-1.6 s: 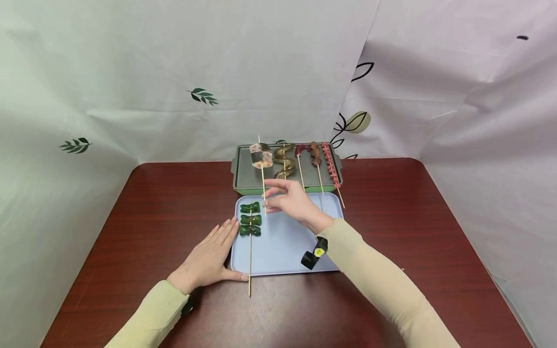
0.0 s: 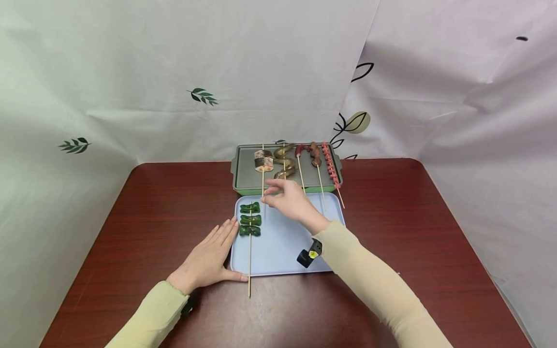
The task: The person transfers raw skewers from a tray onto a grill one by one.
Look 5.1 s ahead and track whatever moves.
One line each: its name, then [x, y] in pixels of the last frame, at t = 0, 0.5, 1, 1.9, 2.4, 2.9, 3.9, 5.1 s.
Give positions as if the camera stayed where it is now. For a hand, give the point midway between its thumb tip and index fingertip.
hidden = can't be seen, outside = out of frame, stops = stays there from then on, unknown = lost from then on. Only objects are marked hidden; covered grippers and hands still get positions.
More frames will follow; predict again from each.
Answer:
green pepper skewer: [251, 220] [251, 220] [251, 220] [251, 220] [251, 219] [248, 216] [242, 178] hidden
right hand: [258, 190] [255, 209] [255, 236] [246, 258] [246, 258] [246, 255] [242, 219] unknown

